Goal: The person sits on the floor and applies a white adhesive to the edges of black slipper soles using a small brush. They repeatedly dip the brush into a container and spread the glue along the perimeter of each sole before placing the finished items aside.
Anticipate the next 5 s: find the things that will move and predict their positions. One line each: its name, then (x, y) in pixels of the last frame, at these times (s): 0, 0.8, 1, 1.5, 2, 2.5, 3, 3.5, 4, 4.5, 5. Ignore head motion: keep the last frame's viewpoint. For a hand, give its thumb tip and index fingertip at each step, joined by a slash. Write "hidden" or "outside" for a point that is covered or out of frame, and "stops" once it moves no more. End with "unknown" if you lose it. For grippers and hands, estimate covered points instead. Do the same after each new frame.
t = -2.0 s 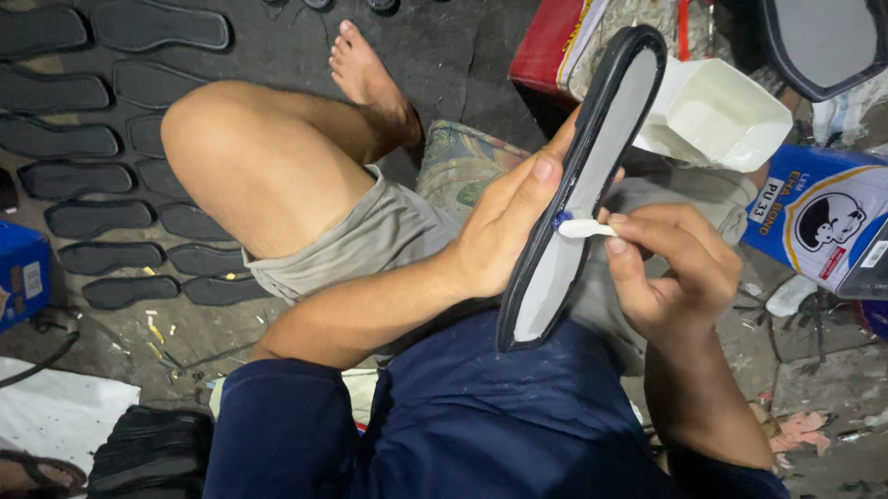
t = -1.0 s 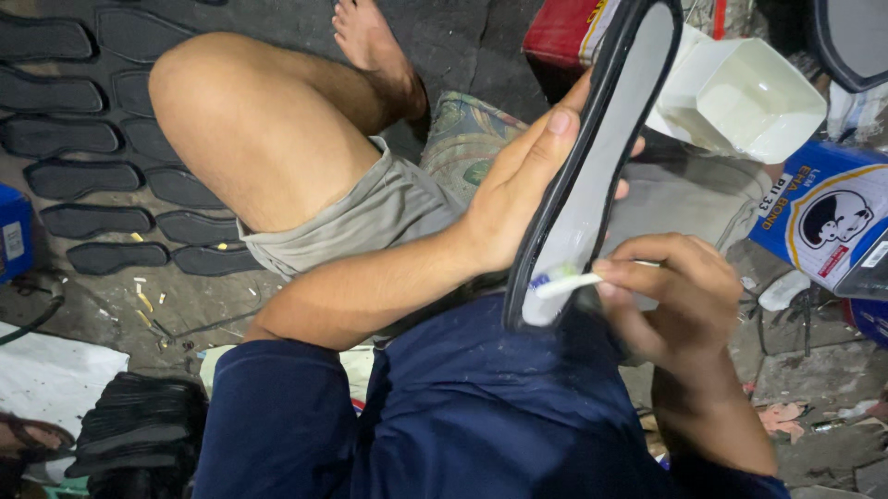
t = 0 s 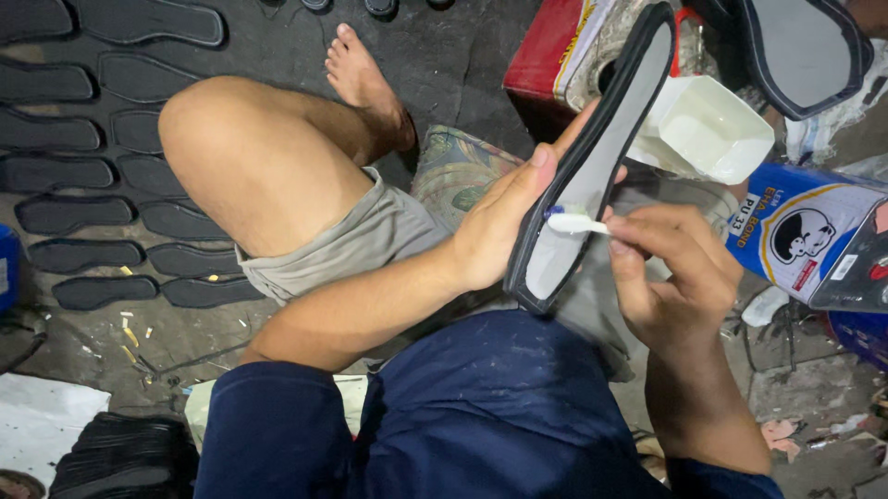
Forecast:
black-rimmed grey sole with X mark: (594, 164) (576, 175) (583, 186) (585, 190) (596, 203) (619, 245) (564, 168) (577, 193) (569, 192) (567, 196) (567, 205)
white and blue toothbrush: (617, 230) (591, 269) (604, 269) (603, 275) (792, 284) (853, 277) (724, 210) (650, 187) (612, 204) stops
left hand: (542, 151)/(594, 114) (531, 141)/(587, 107) (539, 150)/(599, 116) (539, 148)/(599, 122) (556, 149)/(631, 143) (535, 131)/(643, 195) (420, 113)/(525, 44) (484, 190)/(577, 97) (483, 182)/(569, 98) (484, 178)/(568, 102) (490, 166)/(571, 102)
right hand: (619, 230)/(621, 222) (589, 265)/(595, 265) (601, 262)/(603, 264) (602, 269)/(597, 268) (724, 280)/(757, 236) (729, 271)/(877, 162) (675, 241)/(769, 176) (639, 191)/(649, 182) (603, 208)/(612, 197) (609, 206)/(617, 191) (609, 208)/(611, 188)

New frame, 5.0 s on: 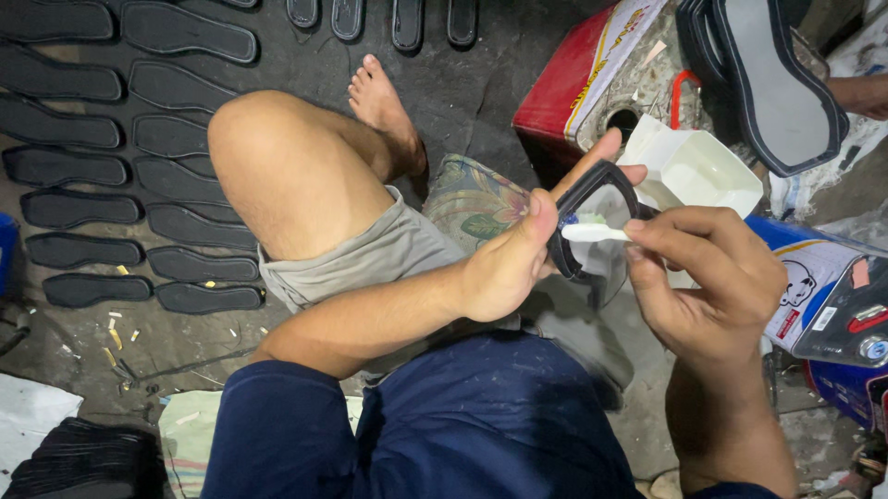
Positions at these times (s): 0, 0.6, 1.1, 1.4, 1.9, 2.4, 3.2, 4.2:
black-rimmed grey sole with X mark: (597, 236) (599, 242) (588, 251) (569, 249) (567, 206) (570, 164) (582, 182) (592, 172)
white and blue toothbrush: (638, 236) (646, 241) (730, 249) (749, 334) (720, 340) (660, 305) (646, 302) hidden
left hand: (534, 191)/(604, 144) (528, 180)/(608, 142) (497, 144)/(605, 134) (470, 101)/(595, 116) (451, 98)/(586, 100) (501, 133)/(617, 154) (528, 143)/(634, 182) (531, 129)/(643, 166)
right hand: (632, 243)/(638, 224) (642, 248)/(649, 230) (714, 249)/(725, 234) (688, 313)/(684, 295) (637, 322)/(639, 294) (605, 277)/(611, 267) (606, 268)/(622, 271) (575, 214)/(570, 219)

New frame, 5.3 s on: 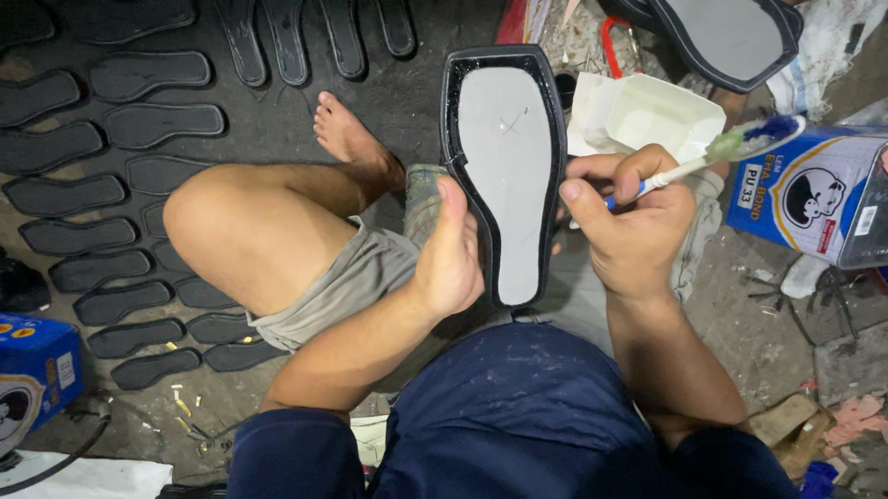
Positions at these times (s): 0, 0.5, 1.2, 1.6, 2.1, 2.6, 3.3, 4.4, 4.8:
black-rimmed grey sole with X mark: (505, 175) (512, 184) (496, 172) outside outside hidden hidden hidden hidden
white and blue toothbrush: (680, 172) (687, 166) (807, 162) (758, 244) hidden hidden (742, 254) (686, 257) (654, 213)
black-rimmed grey sole: (721, 25) (721, 25) (721, 25) (721, 25) (721, 25) (721, 25) (809, 22) (539, 242) (543, 267)
left hand: (439, 180)/(535, 168) (447, 188)/(536, 179) (428, 143)/(502, 141) outside outside outside (616, 100)/outside (502, 240)/(560, 204) (518, 273)/(565, 212)
right hand: (573, 187)/(618, 192) (578, 182)/(622, 191) (737, 149)/(738, 181) (718, 231)/(721, 254) (764, 170)/(764, 164) (792, 157)/(795, 154) (735, 257)/(749, 251) (683, 261)/(691, 239) (645, 220)/(654, 206)

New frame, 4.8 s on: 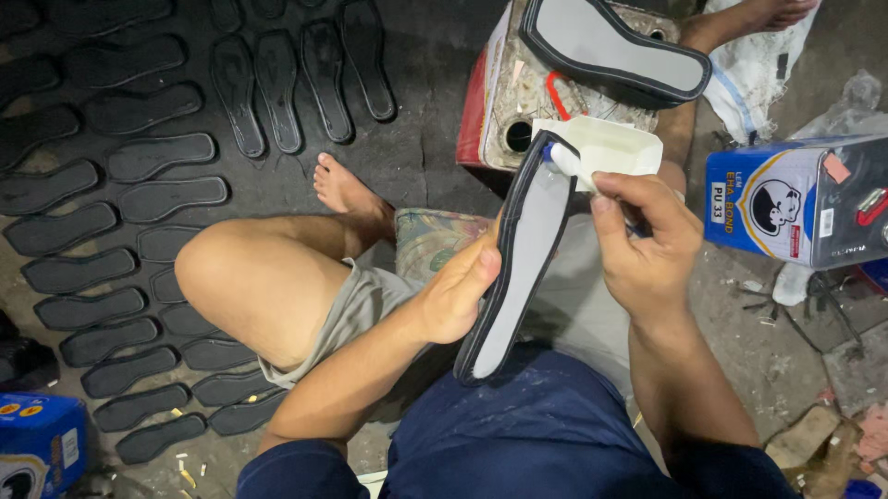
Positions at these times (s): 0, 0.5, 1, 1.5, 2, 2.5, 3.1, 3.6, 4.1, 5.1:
white and blue toothbrush: (604, 191) (591, 201) (581, 208) (589, 198) (584, 203) (579, 213) (567, 233) (565, 252) (559, 279) (644, 146)
black-rimmed grey sole: (519, 258) (519, 254) (520, 249) (522, 246) (522, 249) (522, 246) (516, 236) (513, 226) (503, 215) (467, 170)
left hand: (491, 254)/(529, 204) (488, 250)/(527, 208) (486, 243)/(529, 204) (489, 241)/(521, 191) (488, 245)/(526, 197) (486, 243)/(528, 206) (477, 237)/(516, 198) (473, 231)/(505, 192) (460, 223)/(485, 176) (428, 181)/(463, 154)
right hand: (598, 199)/(602, 184) (591, 205)/(592, 193) (592, 211)/(588, 199) (597, 200)/(594, 193) (590, 204)/(587, 194) (587, 216)/(581, 203) (575, 235)/(566, 225) (571, 253)/(564, 246) (565, 279)/(558, 274) (641, 149)/(644, 144)

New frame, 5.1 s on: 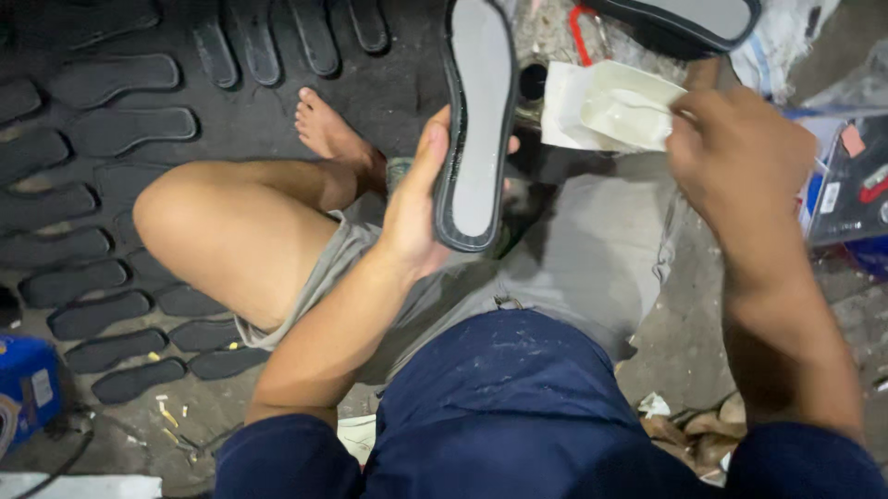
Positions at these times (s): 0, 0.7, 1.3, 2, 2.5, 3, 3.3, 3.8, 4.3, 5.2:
white and blue toothbrush: (680, 114) (568, 197) (548, 222) (544, 226) (548, 231) (753, 170) (781, 124) (712, 141) (659, 194) (594, 200)
black-rimmed grey sole: (477, 118) (506, 108) (495, 117) (506, 134) (519, 150) (531, 164) (563, 172) (540, 118) (535, 207) (535, 219)
left hand: (434, 127)/(475, 98) (462, 170)/(497, 118) (454, 168)/(488, 120) (462, 165)/(510, 131) (473, 166)/(536, 186) (466, 168)/(544, 193) (479, 171)/(552, 204) (471, 194)/(443, 64) (499, 249)/(473, 144) (512, 263)/(493, 167)
right hand: (675, 117)/(680, 112) (568, 204)/(568, 191) (546, 220)/(548, 213) (543, 224)/(547, 216) (547, 226)/(543, 219) (683, 181)/(680, 137) (719, 133)/(729, 62) (651, 142)/(665, 93) (656, 200)/(677, 177) (596, 199)/(604, 183)

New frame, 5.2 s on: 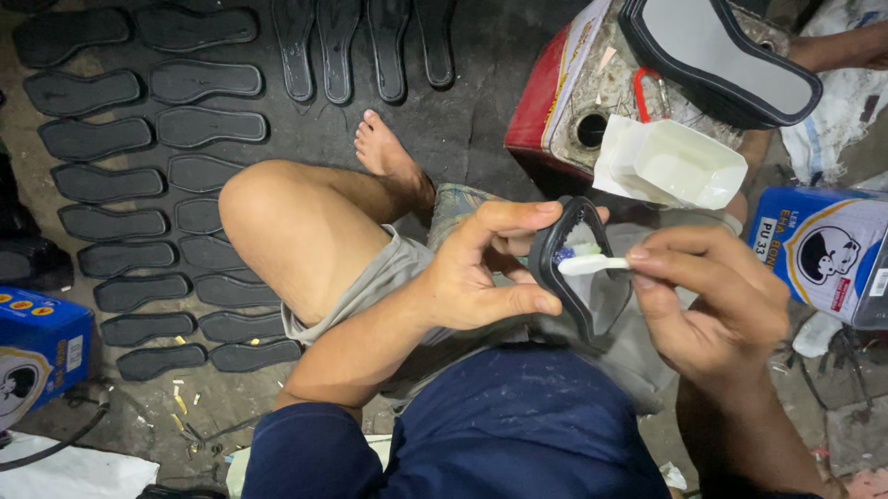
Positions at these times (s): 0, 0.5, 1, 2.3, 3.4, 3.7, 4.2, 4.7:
white and blue toothbrush: (635, 262) (631, 252) (630, 257) (734, 233) (619, 244) (606, 255) (585, 278) (570, 298)
black-rimmed grey sole: (577, 270) (574, 283) (566, 295) (541, 241) (553, 253) (550, 247) (548, 237) (545, 229)
left hand: (548, 307)/(546, 218) (542, 312)/(547, 209) (533, 302)/(551, 194) (529, 194)/(562, 168) (532, 225)/(571, 184) (526, 218)/(562, 177) (521, 212)/(548, 171) (516, 206)/(542, 165)
right hand: (637, 261)/(647, 248) (630, 253)/(639, 240) (634, 256)/(637, 244) (736, 241)/(737, 230) (617, 247)/(621, 236) (604, 260)/(607, 248) (584, 279)/(585, 271) (570, 301)/(571, 293)

